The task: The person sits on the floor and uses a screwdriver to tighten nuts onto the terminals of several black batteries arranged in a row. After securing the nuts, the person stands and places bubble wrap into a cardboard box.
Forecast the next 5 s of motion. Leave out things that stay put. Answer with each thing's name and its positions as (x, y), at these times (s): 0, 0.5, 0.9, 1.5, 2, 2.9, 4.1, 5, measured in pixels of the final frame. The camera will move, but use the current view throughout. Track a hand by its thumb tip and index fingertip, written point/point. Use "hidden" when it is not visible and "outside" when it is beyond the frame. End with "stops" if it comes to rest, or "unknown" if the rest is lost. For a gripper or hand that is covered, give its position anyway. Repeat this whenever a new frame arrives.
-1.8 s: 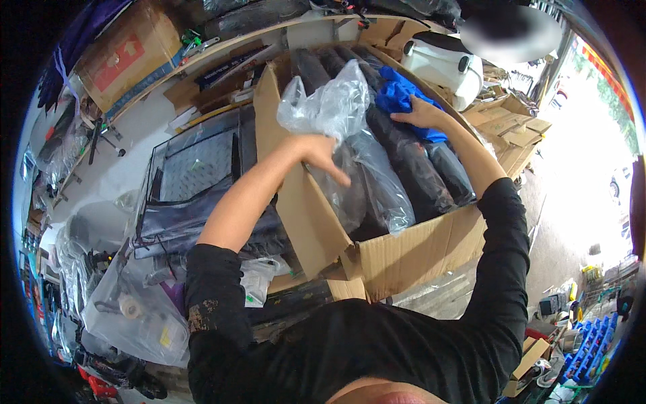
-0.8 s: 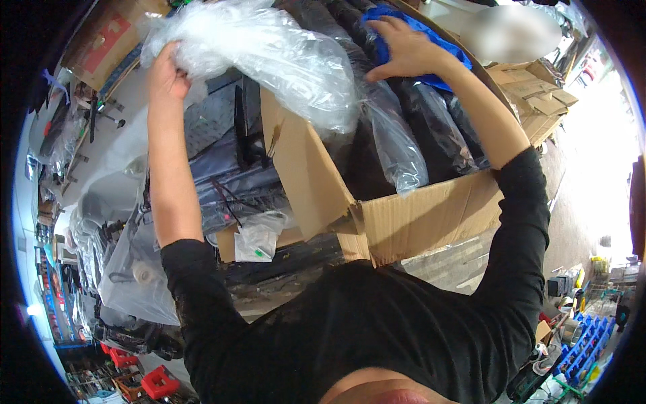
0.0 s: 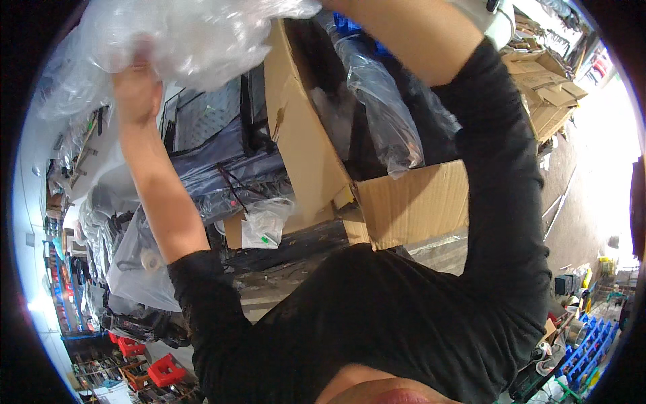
bundle of clear plastic wrap: (172, 40) (183, 76) (166, 96) (184, 128) (165, 99) (176, 185) (200, 270) (308, 270)
small clear plastic piece: (333, 116) (333, 116) (317, 95) (286, 59) (147, 133) hidden hidden hidden
left hand: (153, 50)/(149, 32) (161, 95)/(149, 94) (169, 120)/(164, 117) (199, 150)/(195, 142) (173, 134)/(180, 121) (151, 163)/(153, 157) (206, 295)/(206, 284) (292, 287)/(302, 275)
right hand: outside (221, 2)/(210, 6) (326, 72)/(329, 67) (305, 30)/(303, 16) (183, 129)/(150, 108) (119, 163)/(137, 156) (242, 295)/(244, 268) (410, 310)/(412, 302)

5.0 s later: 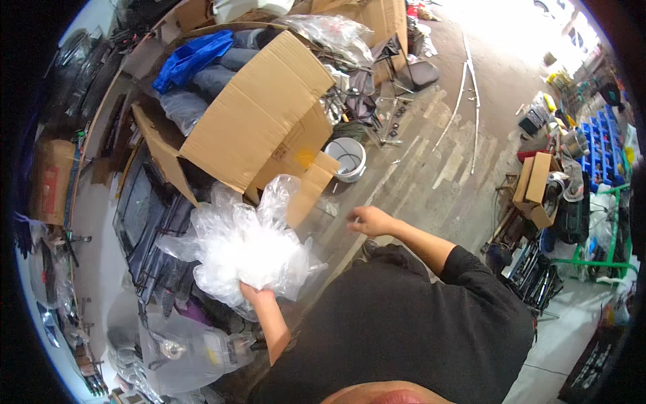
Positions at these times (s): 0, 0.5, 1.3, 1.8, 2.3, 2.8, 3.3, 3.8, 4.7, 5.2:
bundle of clear plastic wrap: (245, 247) (341, 188) (378, 87) (370, 96) (392, 89) (381, 71) (379, 65) (400, 96) (370, 85) (372, 82)
clear plastic bag with red print: (331, 35) (331, 35) (331, 35) (331, 35) (324, 32) (351, 5) (361, 57) (396, 104) (366, 83) (365, 78)
white and pale blue rag: hidden hidden hidden hidden hidden hidden (338, 6) (315, 22) (406, 9) outside
left hand: (239, 268)/(245, 255) (334, 214)/(342, 207) (369, 99)/(373, 95) (379, 112)/(377, 109) (416, 95)/(408, 97) (377, 69)/(371, 75) (381, 79)/(380, 73) (420, 103)/(420, 105) (379, 92)/(378, 91) (379, 86)/(377, 86)
right hand: (349, 226)/(350, 220) (412, 152)/(410, 148) (435, 63)/(434, 65) (360, 23)/(362, 21) (335, 34)/(334, 38) (395, 22)/(379, 20) (406, 59)/(397, 67) (315, 44)/(313, 44) (426, 21)/(426, 24) (389, 26)/(387, 23)

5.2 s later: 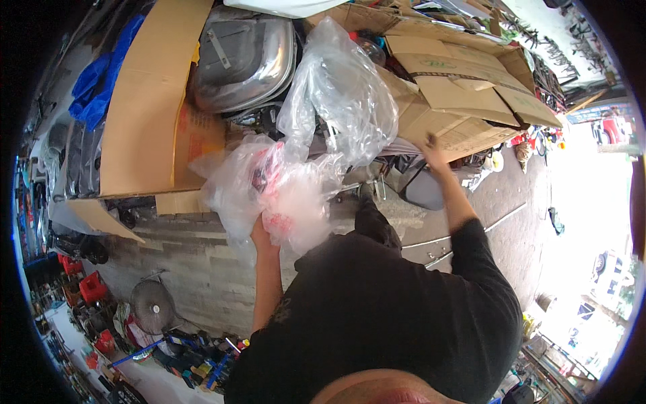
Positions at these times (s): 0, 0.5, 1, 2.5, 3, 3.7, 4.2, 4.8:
bundle of clear plastic wrap: (271, 197) (265, 209) (285, 203) (249, 188) (259, 170) (234, 203) (238, 262) (218, 287)
clear plastic bag with red print: (268, 187) (259, 200) hidden hidden hidden hidden hidden hidden
large clear plastic bag: (338, 96) (357, 79) (317, 165) (236, 163) (252, 147) (217, 180) (223, 240) (221, 267)
flattened cardboard sheets: (466, 83) (466, 83) (466, 83) (476, 35) (476, 27) (463, 33) (464, 32) (425, 69)
left hand: (264, 211)/(270, 204) (262, 228)/(267, 221) (257, 226)/(271, 212) (255, 235)/(256, 224) (258, 220)/(260, 211) (250, 261)/(249, 250) (260, 315)/(260, 303) (233, 322)/(234, 309)
right hand: (416, 141)/(427, 132) (419, 31)/(406, 17) (284, 227)/(266, 212) (510, 47)/(510, 36) (498, 11)/(504, 6) (478, 13)/(483, 6) (486, 29)/(493, 15) (323, 162)/(314, 150)

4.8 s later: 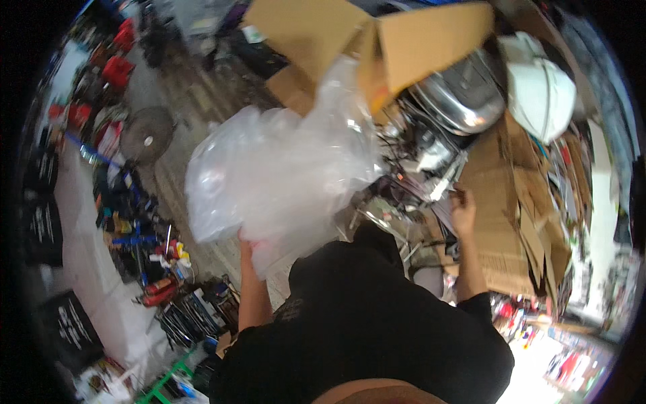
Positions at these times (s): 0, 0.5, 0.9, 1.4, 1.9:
bundle of clear plastic wrap: (268, 182) (218, 161) (178, 119) (160, 75) (143, 48)
large clear plastic bag: (288, 172) (226, 158) (182, 116) (160, 73) (142, 47)
left hand: (244, 222)/(254, 213) (209, 191)/(221, 182) (165, 127)/(176, 117) (161, 87)/(166, 82) (146, 61)/(150, 58)
right hand: (453, 196)/(455, 185) (220, 152)/(219, 125) (176, 108)/(180, 115) (161, 58)/(166, 50) (150, 44)/(152, 36)

